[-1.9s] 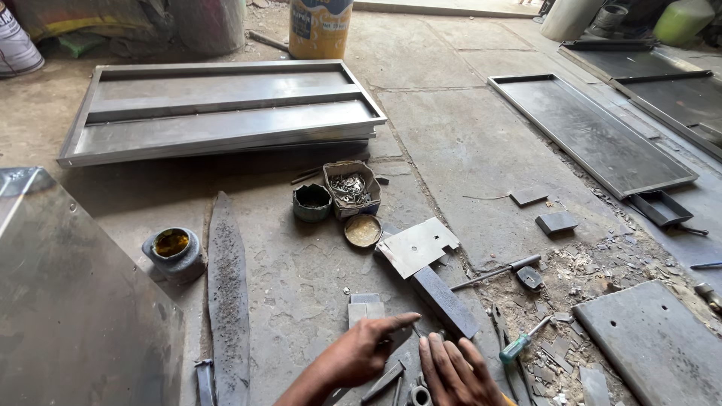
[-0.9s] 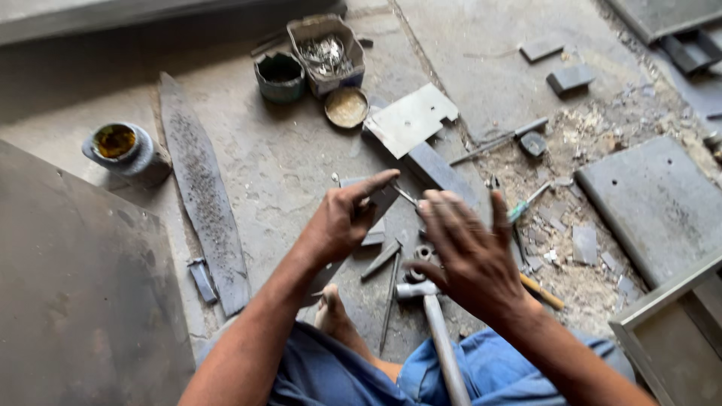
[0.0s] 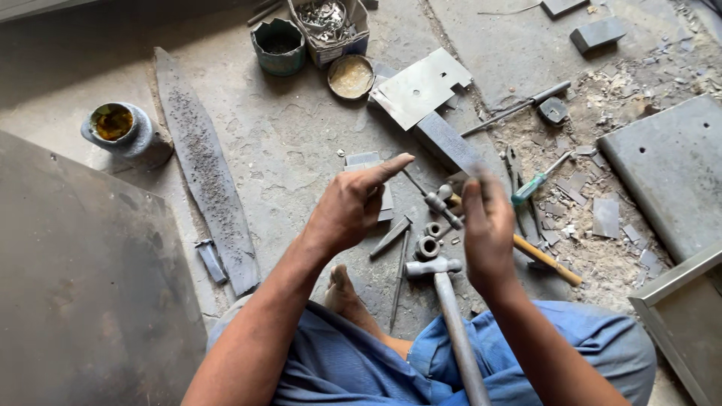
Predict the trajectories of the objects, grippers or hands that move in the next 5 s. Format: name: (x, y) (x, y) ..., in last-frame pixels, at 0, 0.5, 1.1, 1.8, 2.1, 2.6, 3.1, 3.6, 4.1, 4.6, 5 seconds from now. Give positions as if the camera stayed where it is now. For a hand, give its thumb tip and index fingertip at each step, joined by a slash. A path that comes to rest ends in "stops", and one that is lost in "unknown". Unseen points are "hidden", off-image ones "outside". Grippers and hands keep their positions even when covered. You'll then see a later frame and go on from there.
T-handle tap wrench: (438, 205) (417, 178) (412, 182) (431, 211) (401, 181) (427, 206) (407, 181) (425, 197) (426, 196) (404, 177) (430, 203)
long metal plate with holes and notches: (369, 205) (375, 199) (360, 205) (365, 196) (368, 192) (371, 190) (374, 189) (374, 187) stops
left hand: (375, 192)/(410, 150) (381, 189)/(412, 151) (374, 193)/(403, 154) (368, 190)/(406, 153) (371, 191)/(401, 157) (362, 185)/(404, 154) (375, 189)/(403, 165) (361, 179)/(397, 151) (368, 178)/(406, 147) (373, 183)/(403, 152) (367, 178)/(411, 148)
right hand: (473, 183)/(467, 166) (416, 207)/(425, 173) (412, 244)/(420, 190) (455, 191)/(442, 181) (405, 234)/(410, 183) (459, 185)/(434, 177) (432, 209)/(416, 182) (457, 195)/(475, 158) (434, 191)/(424, 174) (403, 229)/(415, 186) (437, 194)/(418, 186)

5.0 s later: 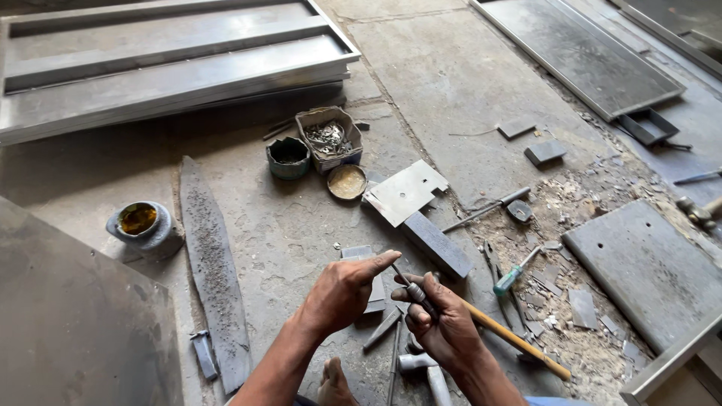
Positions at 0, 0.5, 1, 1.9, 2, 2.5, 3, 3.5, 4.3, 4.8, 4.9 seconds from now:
T-handle tap wrench: (416, 294) (397, 279) (416, 300) (415, 306) (410, 301) (401, 285) (420, 288) (418, 301) (412, 308) (409, 312) (413, 306)
left hand: (363, 274)/(397, 249) (365, 282)/(391, 255) (362, 276)/(393, 252) (366, 276)/(395, 259) (365, 274)/(392, 254) (368, 285)/(397, 258) (367, 276)/(386, 250) (374, 283)/(405, 255) (362, 279)/(395, 267) (359, 282)/(396, 262) (363, 286)/(400, 261)
right hand: (421, 287)/(405, 279) (419, 314)/(409, 278) (431, 288)/(408, 281) (435, 291)/(422, 286) (430, 305)/(450, 274) (399, 311)/(412, 276) (404, 324)/(429, 278) (429, 297)/(414, 282) (440, 307)/(411, 302) stops

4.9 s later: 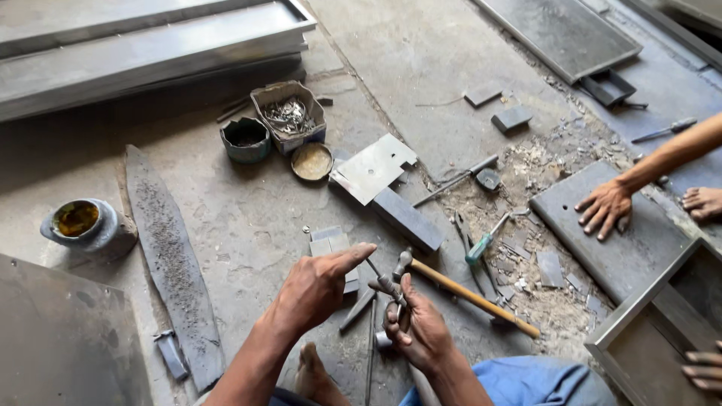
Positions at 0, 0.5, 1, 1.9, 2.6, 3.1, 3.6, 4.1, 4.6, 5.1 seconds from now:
T-handle tap wrench: (389, 286) (391, 288) (389, 282) (393, 287) (397, 270) (393, 277) (394, 278) (395, 286) (396, 285) (387, 288)
long metal plate with holes and notches: hidden hidden hidden hidden (355, 254) (355, 261) (353, 262) (355, 271) (352, 268) (348, 272)
left hand: (336, 271)/(373, 243) (336, 269)/(368, 243) (338, 267)/(345, 217) (346, 272)/(357, 218) (353, 262)/(358, 218) (355, 267)/(354, 217) (353, 269)/(356, 220) (359, 274)/(364, 235) (349, 274)/(362, 245) (344, 274)/(361, 243)
right hand: (413, 285)/(386, 283) (416, 288)/(389, 286) (412, 290)/(402, 270) (392, 307)/(400, 270) (420, 295)/(418, 281) (421, 292)/(409, 279) (423, 289)/(406, 285) (414, 296)/(392, 301) (413, 291)/(390, 296) (402, 306)/(397, 279)

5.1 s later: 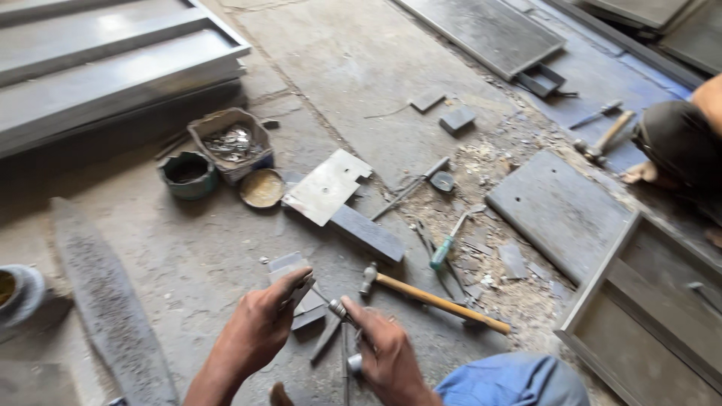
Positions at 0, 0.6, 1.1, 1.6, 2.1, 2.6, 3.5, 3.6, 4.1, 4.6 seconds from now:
T-handle tap wrench: (338, 309) (336, 308) (329, 311) (332, 322) (324, 320) (324, 321) (349, 346) (347, 347) (349, 347) (358, 328)
long metal plate with holes and notches: (296, 298) hidden hidden hidden hidden hidden (232, 359) (230, 362) (227, 365) (270, 310)
left hand: (291, 301)/(306, 265) (275, 300)/(303, 267) (267, 300)/(298, 266) (273, 311)/(304, 277) (264, 312)/(296, 275) (258, 315)/(298, 274) (319, 330)/(346, 306) (316, 331)/(345, 307) (316, 333)/(345, 308) (249, 271)/(227, 233)
right hand: (355, 326)/(349, 298) (365, 312)/(336, 314) (348, 328)/(340, 315) (344, 335)/(324, 334) (346, 336)/(343, 307) (354, 335)/(350, 314) (352, 357)/(341, 350) (354, 356)/(343, 345) (342, 365)/(336, 353) (344, 326)/(343, 328)

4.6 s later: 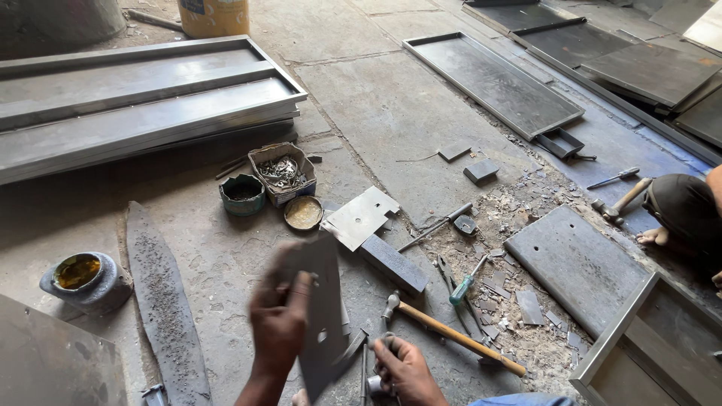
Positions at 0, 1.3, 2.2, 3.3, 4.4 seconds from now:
T-handle tap wrench: (386, 350) (399, 345) (362, 307) hidden (360, 306)
long metal plate with holes and notches: (320, 316) (299, 319) (324, 353) (308, 334) (323, 360)
left hand: (305, 280)/(292, 247) (290, 276)/(279, 248) (328, 293)/(325, 255) (311, 290)/(313, 252) (334, 305)/(341, 263)
right hand: (374, 346)/(371, 349) (388, 346)/(385, 333) (356, 321)/(353, 299) (534, 265)/(524, 255) (364, 324)/(354, 295)

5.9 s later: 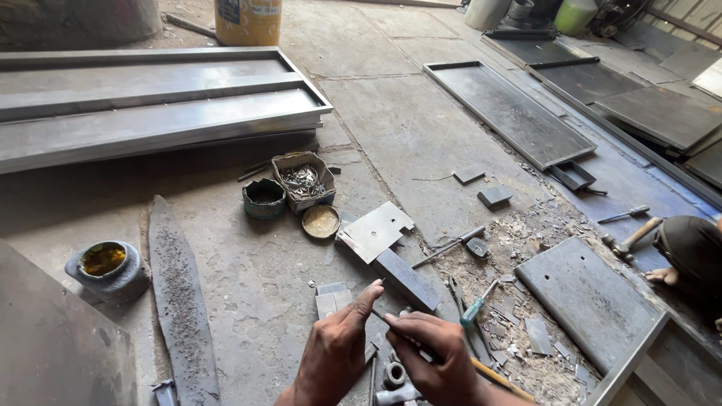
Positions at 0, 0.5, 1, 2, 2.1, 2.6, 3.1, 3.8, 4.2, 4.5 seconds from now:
T-handle tap wrench: (389, 323) (412, 335) (376, 313) (375, 314) (374, 315) (394, 329) (372, 313) (396, 329) (377, 317) (372, 310)
long metal plate with holes and notches: (367, 329) (363, 332) (359, 335) (330, 372) (332, 366) (341, 353) (337, 365) (342, 347) (333, 361) (338, 364)
right hand: (392, 338)/(387, 321) (430, 303)/(405, 305) (394, 344)/(385, 318) (400, 338)/(385, 311) (396, 335)/(384, 310) (392, 331)/(383, 317) (393, 342)/(379, 316) (398, 324)/(382, 321) (377, 369)/(383, 320) (387, 327)/(378, 310)

